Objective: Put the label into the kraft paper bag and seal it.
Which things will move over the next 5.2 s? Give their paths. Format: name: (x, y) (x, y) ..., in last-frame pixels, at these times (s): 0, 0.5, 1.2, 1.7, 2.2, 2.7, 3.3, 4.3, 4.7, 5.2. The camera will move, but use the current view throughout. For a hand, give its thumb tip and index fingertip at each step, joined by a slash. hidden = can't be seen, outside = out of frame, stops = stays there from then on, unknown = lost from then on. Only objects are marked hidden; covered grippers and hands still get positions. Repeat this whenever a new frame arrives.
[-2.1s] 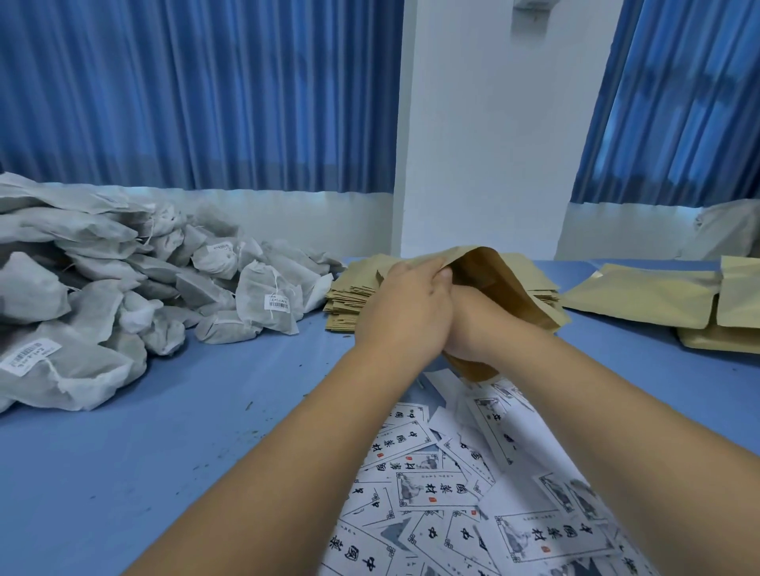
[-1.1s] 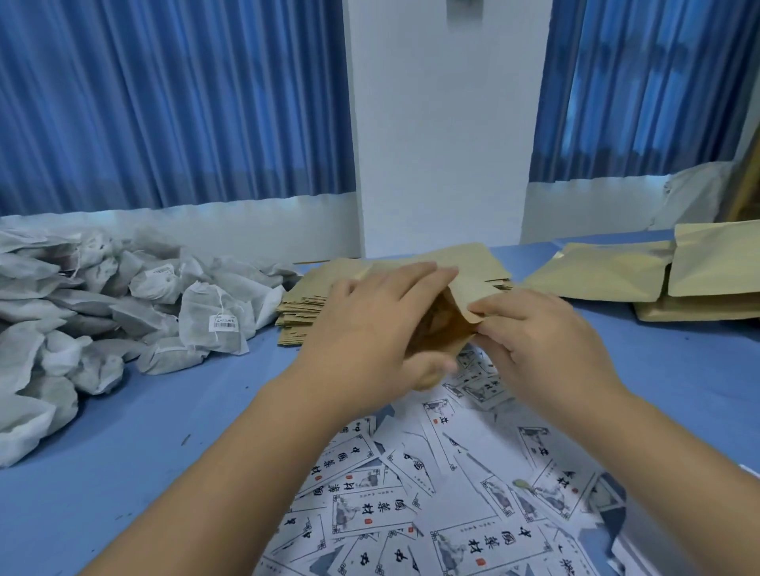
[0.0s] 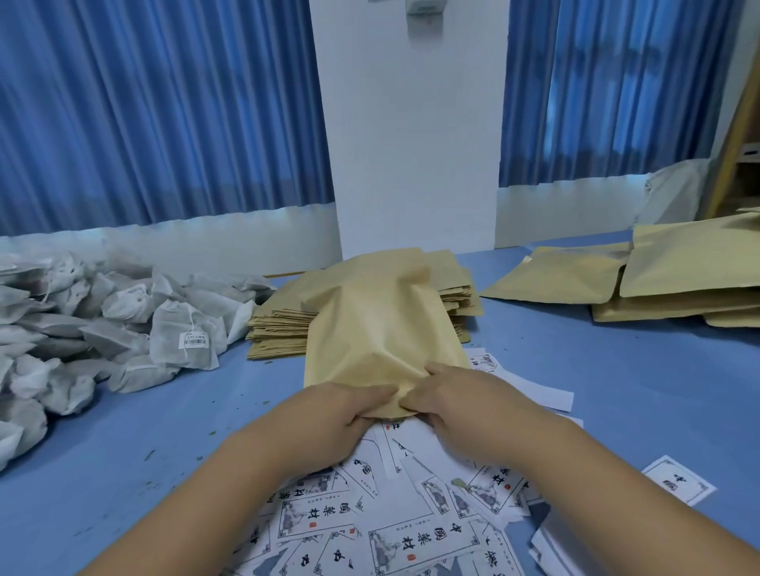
kraft paper bag: (380, 338) (378, 325) (238, 451) (238, 457) (239, 453) (240, 462) (256, 439) (250, 449) (261, 445) (268, 430)
left hand: (374, 407)/(403, 380) (332, 384)/(339, 380) (90, 566)/(151, 495) outside outside outside (216, 566)/(198, 575) (246, 573)/outside (221, 543)/(199, 569) (199, 524)/(184, 537)
right hand: (425, 403)/(409, 414) (452, 380)/(413, 362) (389, 469)/(339, 461) (346, 498)/(334, 501) (349, 505)/(351, 505) (352, 478)/(352, 476) (369, 495)/(369, 493) (344, 521)/(333, 530) (352, 486)/(359, 493) (394, 428)/(380, 421)

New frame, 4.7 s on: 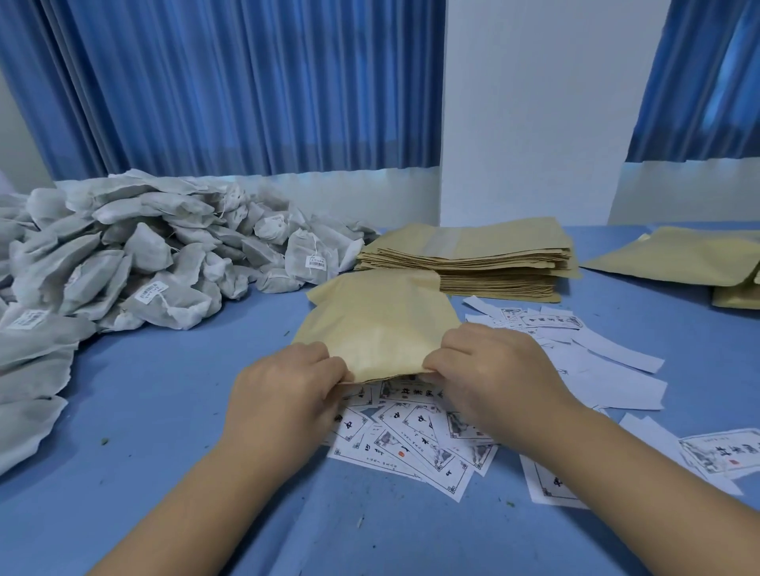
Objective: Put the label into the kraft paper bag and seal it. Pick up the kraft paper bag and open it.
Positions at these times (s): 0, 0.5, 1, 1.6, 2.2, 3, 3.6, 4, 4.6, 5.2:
kraft paper bag: (378, 327) (386, 315) (392, 304) (480, 294) (427, 287) (502, 275) outside outside outside outside
left hand: (345, 383)/(331, 393) (341, 356)/(325, 369) (328, 360)/(339, 350) (406, 316)/(419, 323) (318, 284)/(338, 280) (405, 313)/(406, 313) (573, 268)/(583, 260) outside outside outside
right hand: (439, 374)/(445, 377) (479, 342)/(469, 331) (489, 286)/(466, 314) (490, 323)/(479, 295) (519, 296)/(514, 302) (639, 255)/(640, 307) outside outside outside outside

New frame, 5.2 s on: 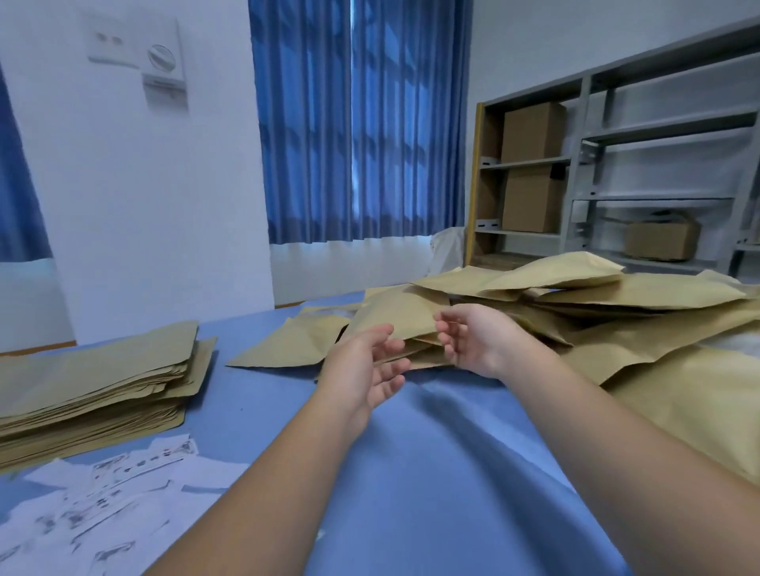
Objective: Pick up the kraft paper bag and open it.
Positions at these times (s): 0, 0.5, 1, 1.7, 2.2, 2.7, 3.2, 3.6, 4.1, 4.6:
kraft paper bag: (89, 368) (89, 368) (89, 368) (68, 372) (107, 466) (78, 410) outside outside outside outside
left hand: (389, 334)/(395, 330) outside outside outside outside outside outside outside outside outside
right hand: (440, 316)/(433, 320) (157, 368)/(152, 375) (67, 411)/(99, 356) (81, 384)/(95, 403) outside outside outside outside outside outside

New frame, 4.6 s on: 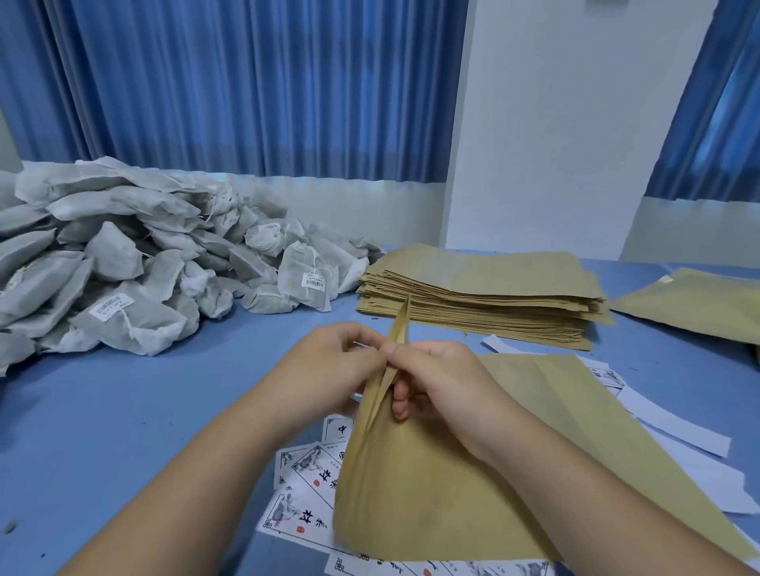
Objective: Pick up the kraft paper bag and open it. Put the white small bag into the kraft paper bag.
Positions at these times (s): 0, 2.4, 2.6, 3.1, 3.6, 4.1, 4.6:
kraft paper bag: (511, 463) (425, 295) (393, 292) (419, 308) (373, 303) (359, 267) (341, 293)
left hand: (382, 361)/(398, 358) (354, 317)/(355, 315) (336, 307)/(343, 294) (336, 309)/(348, 292) (347, 311)/(358, 310) (338, 325)/(329, 324) (327, 299)/(340, 307)
right hand: (377, 347)/(385, 378) (330, 231)/(360, 262) (485, 201)/(495, 229) (534, 217)/(537, 247) (330, 258)/(367, 252) (340, 272)/(327, 281) (351, 256)/(342, 273)

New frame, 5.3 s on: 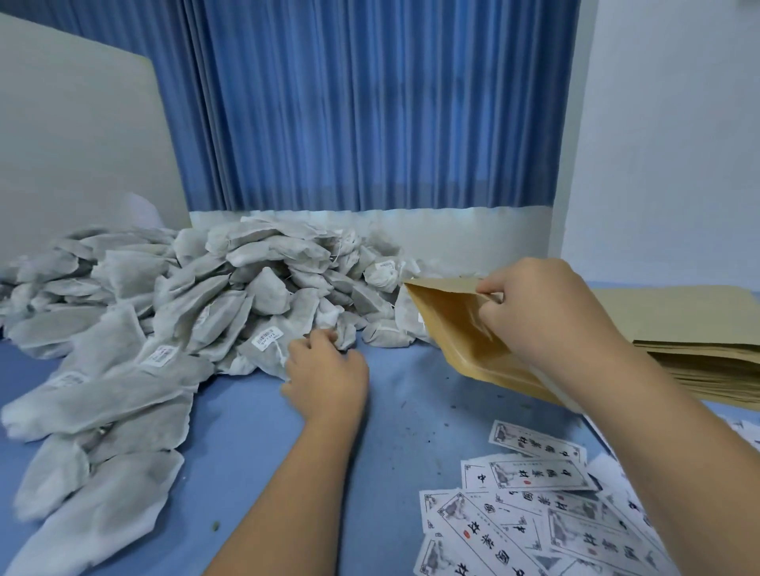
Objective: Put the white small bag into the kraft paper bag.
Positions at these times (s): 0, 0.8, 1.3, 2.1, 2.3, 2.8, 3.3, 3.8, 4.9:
kraft paper bag: (493, 336) (510, 321) (511, 323) (517, 323) (516, 322) (516, 324) (517, 323) (543, 323) (555, 322)
bunch of small white bags: (275, 347) (331, 330) (371, 385) (376, 428) (379, 432) (379, 432) (379, 394) (452, 320) (546, 315)
left hand: (343, 347)/(327, 336) (370, 371)/(352, 367) (421, 400)/(380, 368) (378, 384)/(330, 367) (343, 372)/(308, 351) (338, 343)/(327, 306) (407, 434)/(385, 368) (469, 354)/(445, 291) (548, 324)/(532, 324)
right hand: (506, 308)/(503, 317) (522, 293)/(508, 292) (527, 296)/(509, 295) (535, 295)/(516, 295) (535, 294)/(515, 298) (532, 293)/(510, 298) (533, 292)/(514, 298) (528, 288)/(512, 295) (547, 267)/(526, 273)

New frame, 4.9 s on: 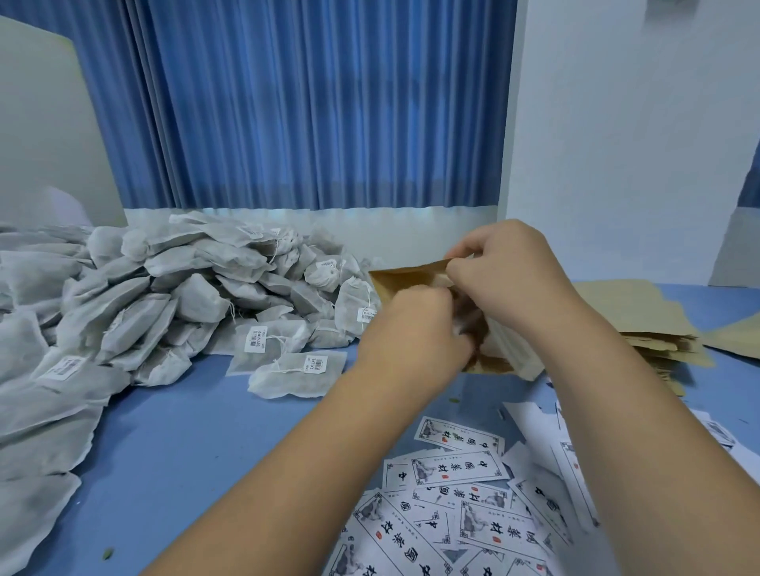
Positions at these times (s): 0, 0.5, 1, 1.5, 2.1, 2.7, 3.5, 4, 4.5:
kraft paper bag: (469, 318) (460, 328) (461, 331) (466, 331) (477, 337) (487, 338) (457, 341) (460, 341) (484, 343)
bunch of small white bags: (461, 311) (463, 325) (465, 328) (468, 328) hidden hidden hidden hidden hidden
pair of small white bags: (285, 360) (285, 360) (321, 371) (351, 323) (438, 323) (468, 334) (444, 333) (448, 334) hidden
small white bag: (279, 314) (279, 314) (279, 314) (279, 314) (279, 314) (279, 314) (292, 331) (338, 316) (443, 323)
left hand: (463, 320)/(449, 321) (345, 316)/(334, 307) (338, 382)/(308, 364) (352, 340)/(342, 294) (453, 329)/(418, 307) (470, 340)/(468, 340) (273, 337)/(295, 291) (339, 338)/(319, 326) (459, 353)/(436, 326)
right hand: (462, 265)/(441, 270) (464, 278)/(445, 278) (465, 281)/(446, 283) (471, 283)/(450, 285) (460, 279)/(442, 283) (471, 278)/(450, 286) (459, 288)/(441, 293) (462, 283)/(443, 290) (467, 285)/(445, 288)

